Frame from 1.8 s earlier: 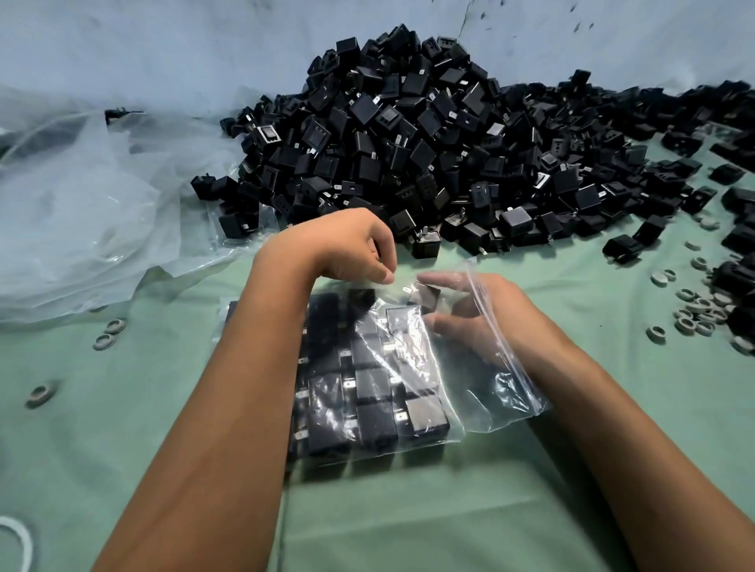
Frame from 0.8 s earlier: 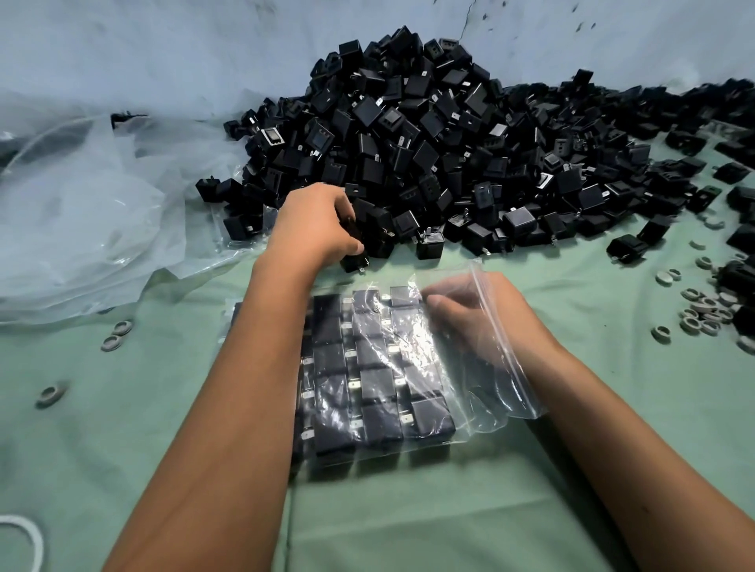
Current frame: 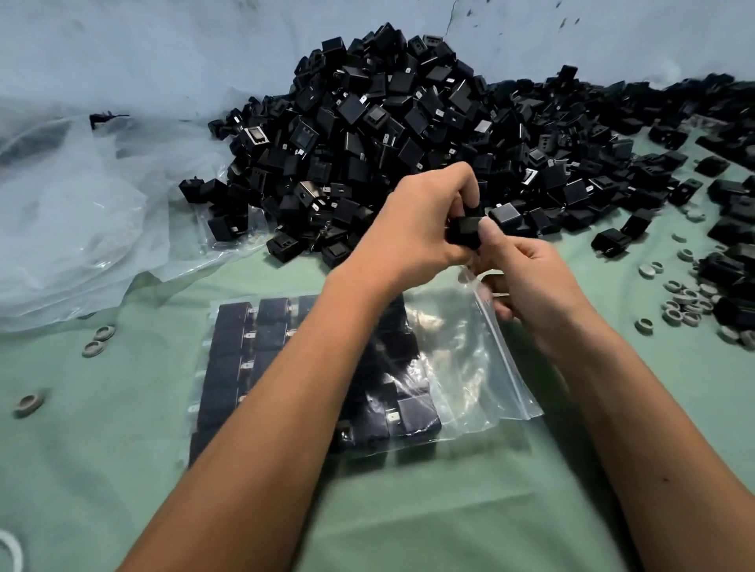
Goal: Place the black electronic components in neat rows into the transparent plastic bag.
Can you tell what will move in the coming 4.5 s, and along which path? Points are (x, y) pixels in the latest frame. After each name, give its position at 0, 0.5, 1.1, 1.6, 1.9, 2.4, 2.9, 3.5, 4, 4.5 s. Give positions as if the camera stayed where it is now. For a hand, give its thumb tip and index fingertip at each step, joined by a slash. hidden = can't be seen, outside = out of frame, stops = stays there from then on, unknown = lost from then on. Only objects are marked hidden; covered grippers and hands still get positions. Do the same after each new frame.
black plug component: (466, 231) (500, 284) (473, 366) (470, 404) stops
black plug component: hidden hidden hidden hidden hidden hidden (377, 242) (487, 231) (512, 233) (491, 296)
left hand: (467, 262)/(467, 212) (424, 263)/(480, 279) (474, 306)/(485, 290) (467, 265)/(469, 260) (391, 237)/(403, 235) (372, 232)/(392, 220) (383, 258)/(378, 229) (497, 213)/(467, 227) (467, 268)/(498, 272) (457, 294)/(463, 281)
right hand: (481, 219)/(463, 263) (498, 309)/(493, 303) (467, 358)/(454, 356) (468, 381)/(460, 382) (470, 382)/(457, 384) (467, 395)/(460, 383) (480, 263)/(492, 283) (470, 247)/(475, 216) (522, 232)/(517, 216) (507, 313)/(484, 285)

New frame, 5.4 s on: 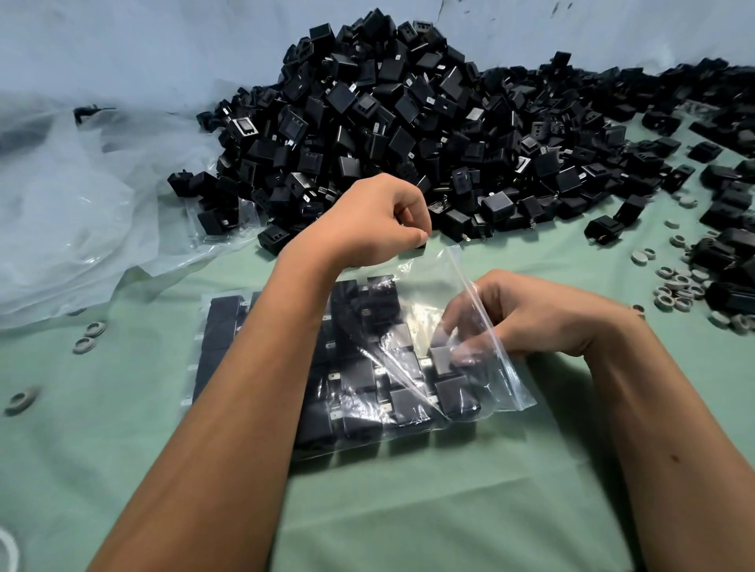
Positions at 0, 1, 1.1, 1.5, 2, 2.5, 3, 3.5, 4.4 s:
black plug component: hidden hidden hidden (355, 257) (427, 224) (505, 236) (468, 315) (439, 331) (434, 337)
left hand: (417, 234)/(427, 235) (340, 244)/(369, 234) (340, 248)/(369, 236) (352, 261)/(368, 241) (445, 225)/(440, 211) (442, 249)/(471, 233) (455, 278)/(466, 270) (430, 244)/(441, 234) (324, 250)/(331, 229)
right hand: (447, 357)/(435, 343) (466, 393)/(434, 347) (465, 395)/(437, 350) (456, 376)/(436, 351) (466, 268)/(471, 282) (503, 226)/(501, 229) (480, 324)/(467, 310) (435, 328)/(436, 328) (432, 329)/(432, 329)

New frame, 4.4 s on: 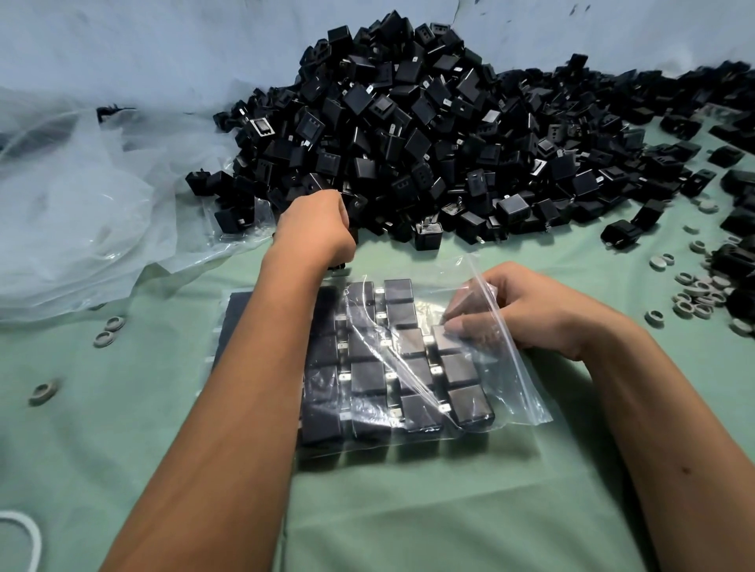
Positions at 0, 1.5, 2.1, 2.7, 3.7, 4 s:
black plug component: (336, 263) (511, 256) (487, 299) (455, 306) (439, 311) (439, 310)
left hand: (338, 250)/(346, 229) (462, 265)/(487, 257) (465, 275)/(482, 265) (467, 269)/(471, 261) (350, 221)/(359, 204) (361, 259)/(380, 252)
right hand: (447, 331)/(447, 331) (509, 254)/(501, 242) (502, 311)/(485, 281) (467, 304)/(465, 293) (441, 293)/(446, 306) (467, 263)/(468, 274)

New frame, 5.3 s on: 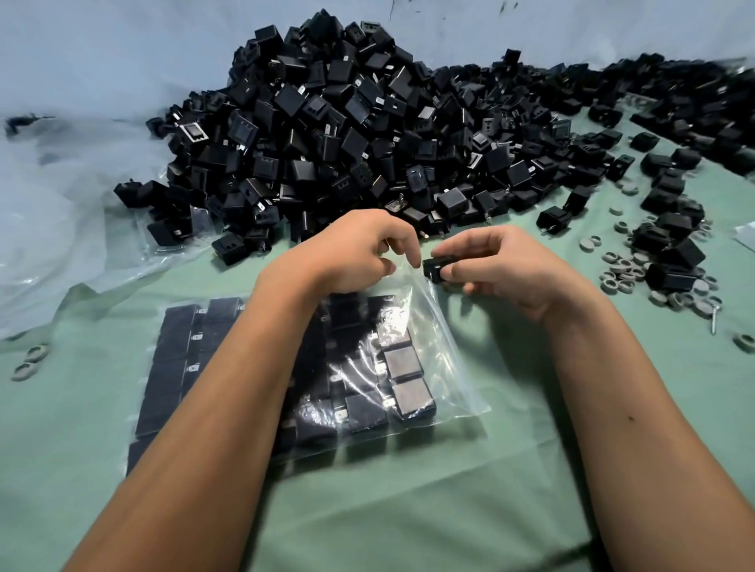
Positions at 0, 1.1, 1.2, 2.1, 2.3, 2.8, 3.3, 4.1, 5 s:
black plug component: (438, 269) (432, 281) (427, 285) (385, 281) (385, 282) (377, 283) stops
black plug component: hidden hidden hidden hidden hidden hidden (413, 226) (465, 258) (450, 265)
left hand: (393, 267)/(419, 265) (415, 278)/(424, 268) (419, 279)/(427, 269) (311, 232)/(318, 231) (330, 256)/(327, 249) (327, 242)/(316, 249) (416, 227)/(403, 232) (340, 251)/(357, 256) (254, 289)/(253, 291)
right hand: (443, 279)/(434, 259) (416, 297)/(412, 281) (411, 299)/(410, 289) (392, 269)/(383, 269) (390, 274)/(392, 274) (388, 273)/(389, 280) (419, 244)/(407, 194) (459, 226)/(454, 264) (409, 260)/(419, 282)

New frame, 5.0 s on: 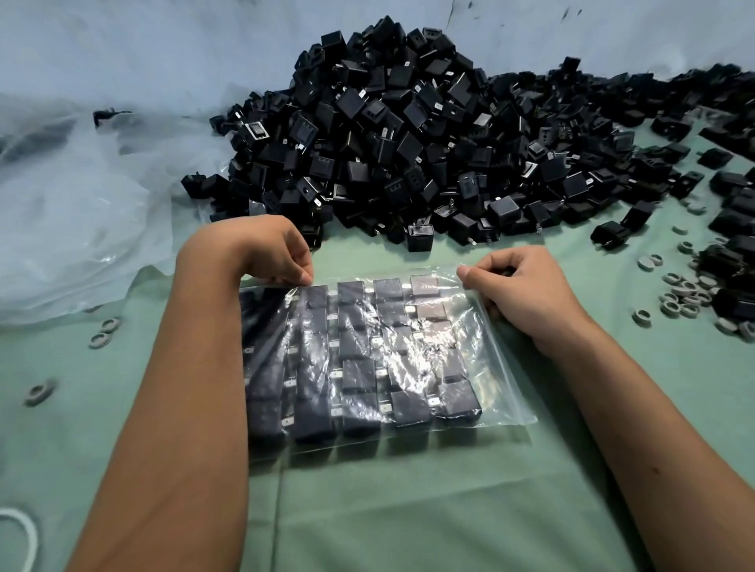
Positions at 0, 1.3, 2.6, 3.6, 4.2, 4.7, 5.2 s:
transparent zip bag: (348, 356) (348, 323) (343, 331) (342, 329) stops
black plug component: (500, 274) (506, 255) (479, 337) (474, 340) (470, 341) (464, 345) (464, 346)
left hand: (304, 283)/(303, 284) (403, 234)/(421, 232) (473, 310)/(482, 300) (486, 311)/(488, 298) (420, 300)/(418, 281) (408, 342)/(400, 319) (408, 340)/(404, 321)
right hand: (459, 266)/(467, 289) (487, 262)/(490, 254) (466, 337)/(468, 331) (461, 333)/(466, 332) (463, 320)/(458, 315) (437, 331)/(433, 318) (439, 326)/(434, 319)

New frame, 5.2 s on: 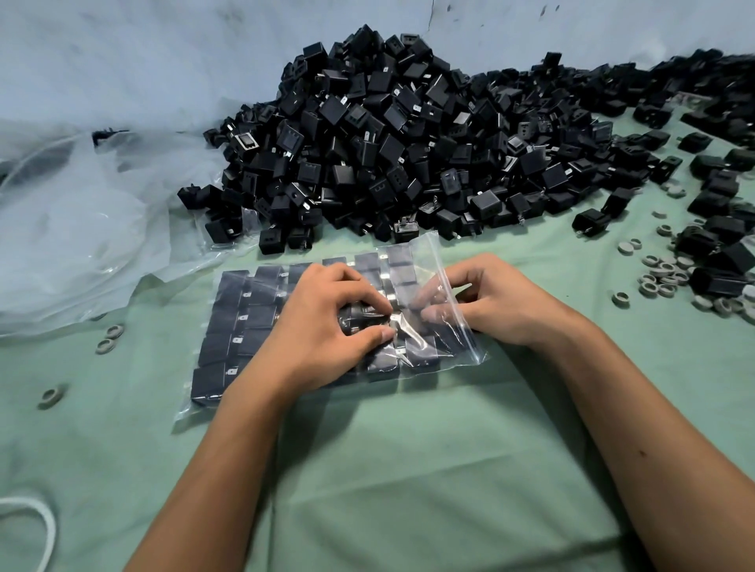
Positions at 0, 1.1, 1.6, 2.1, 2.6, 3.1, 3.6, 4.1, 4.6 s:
black plug component: hidden hidden hidden hidden (445, 222) (445, 222) (430, 221) (440, 225) (462, 213)
left hand: (393, 331)/(389, 313) (426, 327)/(401, 311) (353, 278)/(357, 270) (314, 268)/(307, 239) (294, 287)/(265, 252) (324, 307)/(309, 258) (326, 308)/(314, 262) (329, 306)/(315, 261) (429, 264)/(467, 254)
right hand: (424, 317)/(418, 310) (453, 329)/(450, 328) (447, 328)/(435, 324) (446, 306)/(443, 314) (483, 240)/(479, 246) (463, 257)/(451, 212) (415, 222)/(408, 210) (436, 235)/(425, 228) (454, 211)/(470, 199)

